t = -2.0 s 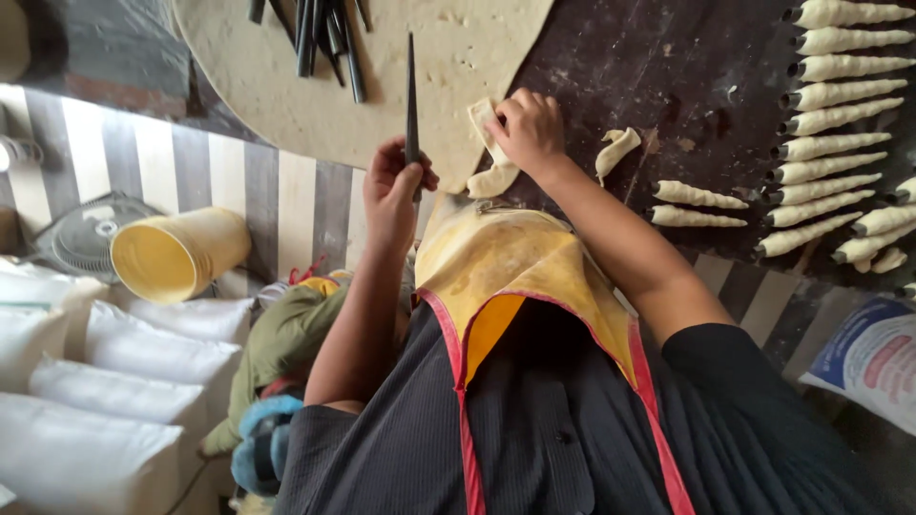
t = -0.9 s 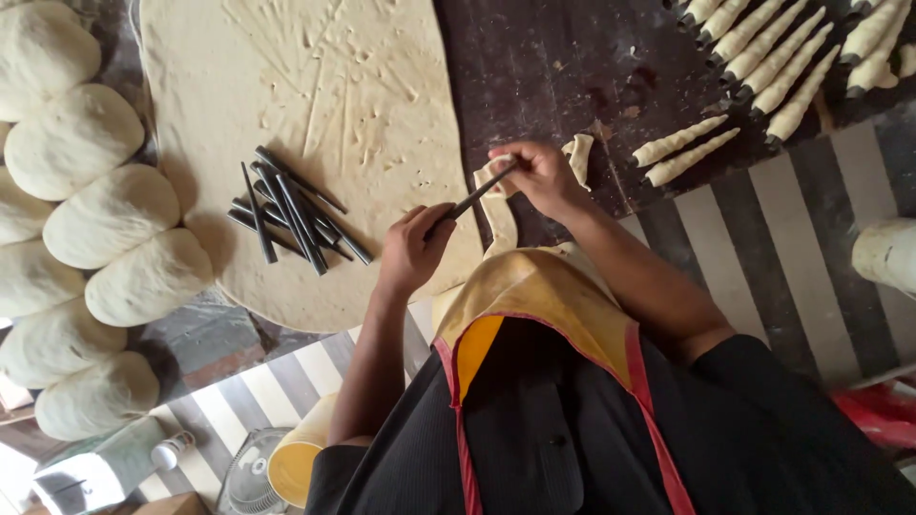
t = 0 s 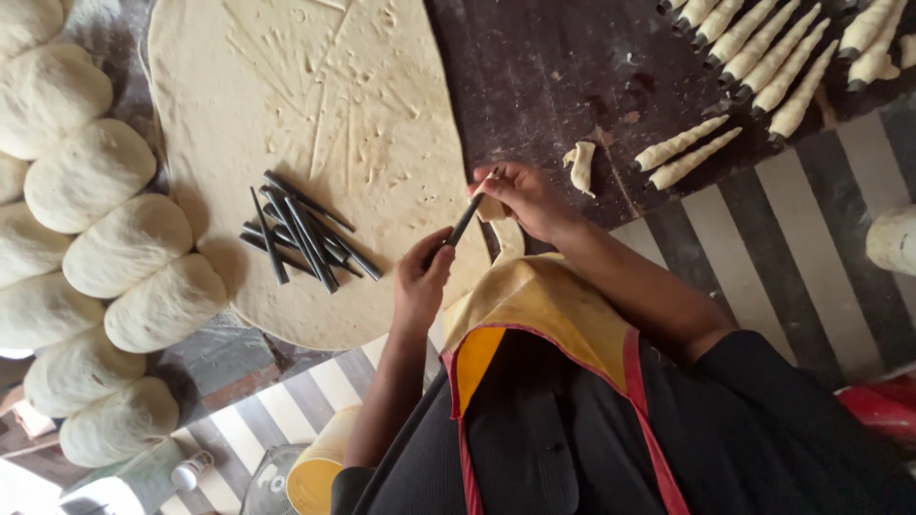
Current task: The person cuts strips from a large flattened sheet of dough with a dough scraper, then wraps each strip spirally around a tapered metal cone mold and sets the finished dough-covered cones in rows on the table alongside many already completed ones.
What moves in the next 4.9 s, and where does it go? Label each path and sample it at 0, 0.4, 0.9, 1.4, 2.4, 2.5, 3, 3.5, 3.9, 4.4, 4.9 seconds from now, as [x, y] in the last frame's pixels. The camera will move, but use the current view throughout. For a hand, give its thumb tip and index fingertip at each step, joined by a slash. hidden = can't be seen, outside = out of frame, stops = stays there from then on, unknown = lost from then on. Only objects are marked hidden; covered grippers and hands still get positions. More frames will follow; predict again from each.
dark tapered metal cone mold: [467, 216] [465, 212] [472, 212] [473, 204] [483, 198] [489, 197] [495, 197] [502, 194] [510, 190] stops
long dough strip: [501, 223] [502, 221] [499, 220] [493, 200] [499, 202] [498, 200] [497, 197] [499, 197] [506, 192] stops
left hand: [449, 248]/[451, 233] [439, 246]/[445, 231] [454, 249]/[466, 238] [453, 239]/[474, 229] [431, 221]/[445, 217] [430, 221]/[446, 217] [438, 219]/[450, 219] [447, 221]/[453, 222] [450, 221]/[457, 218] stops
right hand: [487, 183]/[476, 172] [490, 182]/[481, 187] [488, 187]/[475, 187] [481, 192]/[467, 187] [487, 201]/[477, 181] [487, 203]/[476, 182] [490, 207]/[478, 186] [490, 212]/[477, 186] stops

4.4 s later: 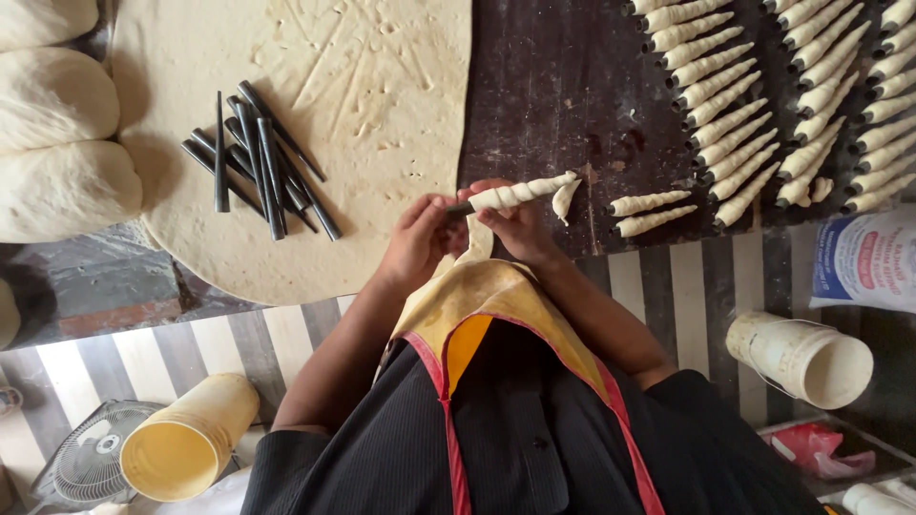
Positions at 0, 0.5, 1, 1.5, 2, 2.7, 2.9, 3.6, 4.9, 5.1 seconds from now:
dark tapered metal cone mold: [511, 195] [512, 191] [510, 186] [509, 186] [514, 179] [508, 181] [501, 173] [485, 195] [612, 179] [615, 176]
long dough strip: [508, 196] [509, 192] [506, 187] [511, 186] [513, 181] [507, 183] [498, 175] [484, 195] [617, 178] [619, 176]
left hand: [445, 208]/[448, 205] [444, 208]/[446, 204] [445, 209]/[448, 205] [439, 210]/[443, 206] [442, 209]/[443, 205] [442, 211]/[441, 207] [446, 213]/[441, 208] [477, 218]/[461, 186] [583, 191]/[585, 175] [585, 189]/[589, 174]
right hand: [479, 212]/[474, 187] [476, 213]/[473, 187] [471, 211]/[465, 188] [468, 213]/[459, 195] [467, 213]/[463, 189] [464, 214]/[458, 199] [460, 214]/[457, 203] [451, 235]/[448, 205] [587, 232]/[586, 221] [608, 229]/[602, 224]

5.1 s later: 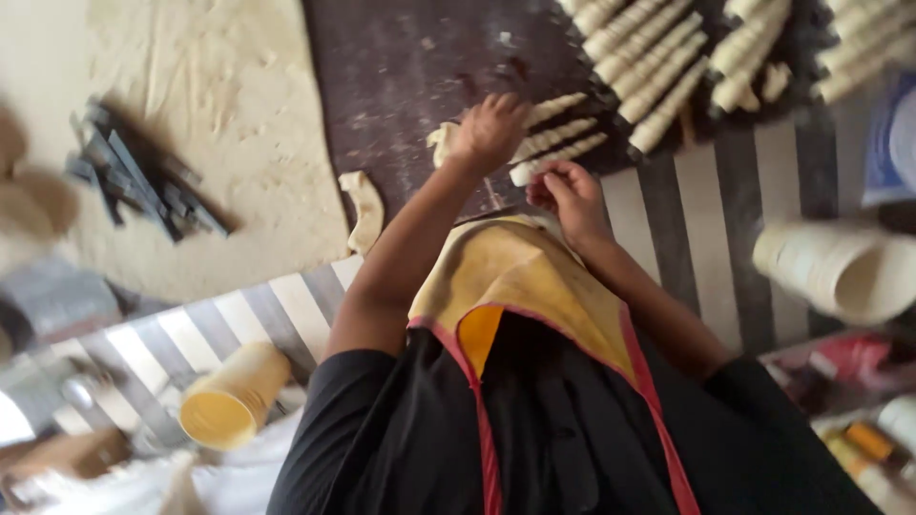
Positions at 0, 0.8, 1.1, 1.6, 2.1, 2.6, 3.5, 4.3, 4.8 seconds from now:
dark tapered metal cone mold: [544, 110] [614, 83] stops
long dough strip: [548, 109] [617, 82] stops
short dough strip: [442, 142] [436, 159] [450, 158] [439, 192] [399, 192] [400, 187] [388, 187] [389, 172] [386, 174]
dark tapered metal cone mold: [145, 186] [145, 186] [145, 186] [145, 186] [142, 180] [202, 284] [339, 228] [341, 210] [347, 224]
left hand: [520, 128]/[524, 107] [300, 230]/[300, 224] [258, 195]/[258, 190] [218, 200]/[183, 182] [206, 202]/[203, 197] [176, 217]/[205, 214] [367, 220]/[367, 208] [361, 215]/[362, 199] [365, 225]/[376, 205]
right hand: [547, 175]/[541, 169] [477, 127]/[480, 120] [505, 124]/[502, 97] [469, 139]/[456, 135] [427, 166]/[416, 160] [426, 155]/[417, 155] [417, 163]/[410, 161] [417, 153]/[401, 144] [406, 162]/[396, 155]

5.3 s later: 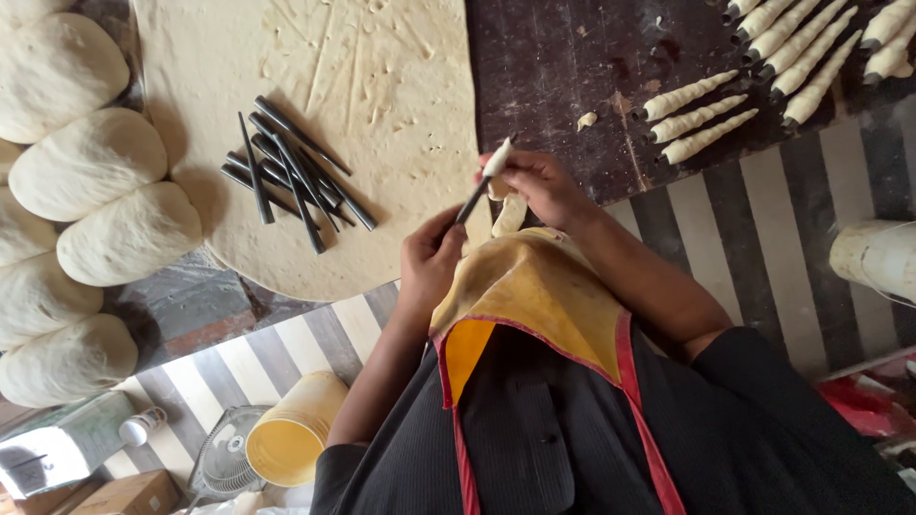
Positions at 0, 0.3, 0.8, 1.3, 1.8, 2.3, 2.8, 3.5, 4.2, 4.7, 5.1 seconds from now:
short dough strip: [497, 164] [495, 167] [479, 160] [487, 162] [481, 162] [466, 170] [446, 167] [448, 159] [478, 169] [479, 175] [464, 166]
curved dough strip piece: [511, 213] [511, 213] [511, 213] [511, 213] [511, 213] [511, 213] [507, 205] [511, 199] [498, 219] stops
dark tapered metal cone mold: [475, 196] [478, 202] [466, 200] [470, 191] [471, 182] [458, 185] [439, 182] [442, 173] [470, 181] [472, 186] [458, 179]
left hand: [461, 229]/[470, 214] [452, 227]/[475, 222] [449, 220]/[451, 219] [464, 215]/[455, 212] [458, 214]/[452, 207] [456, 206]/[450, 189] [447, 204]/[430, 189] [447, 195]/[438, 183] [474, 204]/[463, 199] [471, 212]/[467, 211] [464, 201]/[457, 204]
right hand: [502, 172]/[481, 162] [495, 172]/[479, 172] [484, 178]/[467, 176] [479, 185]/[466, 181] [475, 190]/[462, 183] [472, 202]/[464, 194] [497, 161]/[497, 147] [516, 159]/[505, 165] [481, 198]/[479, 183] [481, 206]/[476, 201] [480, 205]/[468, 180]

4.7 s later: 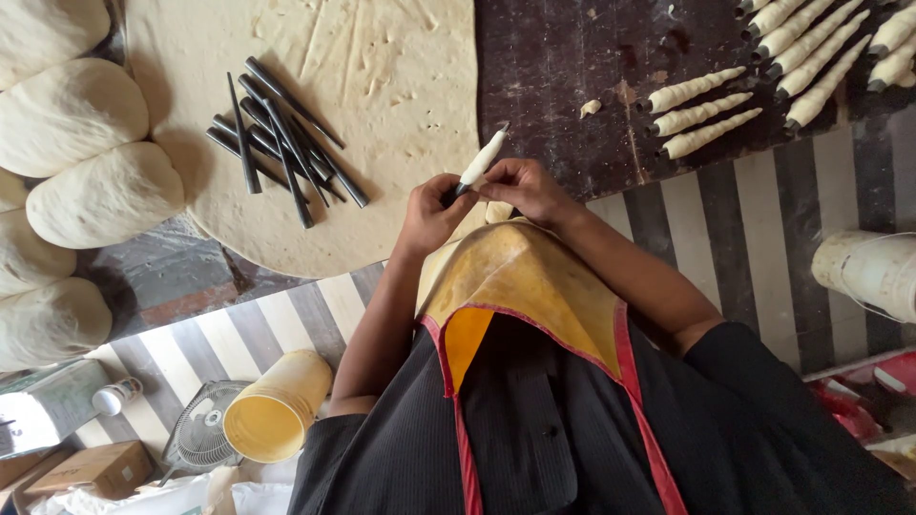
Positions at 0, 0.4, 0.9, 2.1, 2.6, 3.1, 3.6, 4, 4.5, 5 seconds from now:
short dough strip: [484, 157] [468, 146] [479, 142] [468, 147] [469, 142] [479, 135] [468, 140] [443, 143] [457, 140] [443, 150]
curved dough strip piece: [498, 209] [493, 208] [483, 208] [454, 217] [465, 216] [471, 212] [462, 215] [436, 201] [439, 200] [450, 214]
dark tapered metal cone mold: [475, 167] [461, 159] [469, 154] [460, 172] [463, 170] [473, 162] [465, 167] [444, 165] [451, 167] [439, 176]
left hand: [473, 195]/[468, 193] [466, 183]/[459, 185] [465, 181]/[454, 173] [440, 219]/[434, 206] [449, 211]/[447, 211] [454, 206]/[458, 208] [441, 210]/[449, 210] [432, 211]/[442, 208] [426, 212]/[438, 210] [414, 222]/[424, 217]
right hand: [483, 189]/[478, 184] [483, 188]/[472, 162] [476, 185]/[467, 179] [456, 188]/[443, 184] [465, 182]/[453, 177] [470, 183]/[459, 174] [468, 173]/[450, 174] [495, 219]/[487, 223] [475, 177]/[452, 144] [448, 188]/[440, 192]

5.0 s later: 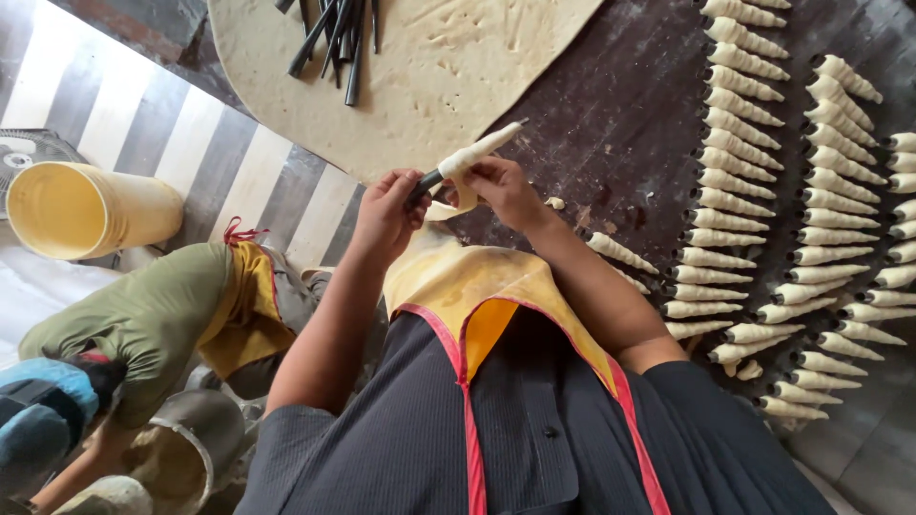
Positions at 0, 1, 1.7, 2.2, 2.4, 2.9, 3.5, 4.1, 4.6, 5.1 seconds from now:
short dough strip: [487, 145] [502, 141] [513, 154] [525, 170] [524, 169] [522, 171] [516, 185] [520, 171] [508, 154] [518, 150]
curved dough strip piece: [461, 193] [461, 183] [463, 183] [471, 178] [472, 179] [474, 182] [468, 189] [468, 185] [462, 176] [467, 173]
dark tapered metal cone mold: [465, 160] [477, 159] [487, 166] [496, 173] [500, 174] [499, 176] [492, 188] [497, 178] [486, 165] [497, 159]
left hand: [412, 174]/[422, 178] [419, 176]/[430, 184] [436, 182]/[432, 177] [447, 176]/[445, 170] [442, 173]/[439, 179] [439, 170]/[443, 178] [440, 179]/[441, 185] [443, 183]/[443, 185] [441, 186]/[439, 184] [447, 188]/[439, 174]
right hand: [466, 175]/[452, 172] [460, 177]/[453, 166] [460, 181]/[452, 167] [467, 181]/[465, 165] [467, 183]/[463, 170] [459, 190]/[459, 176] [453, 194]/[452, 181] [456, 194]/[453, 185] [459, 184]/[453, 181] [461, 183]/[456, 173]

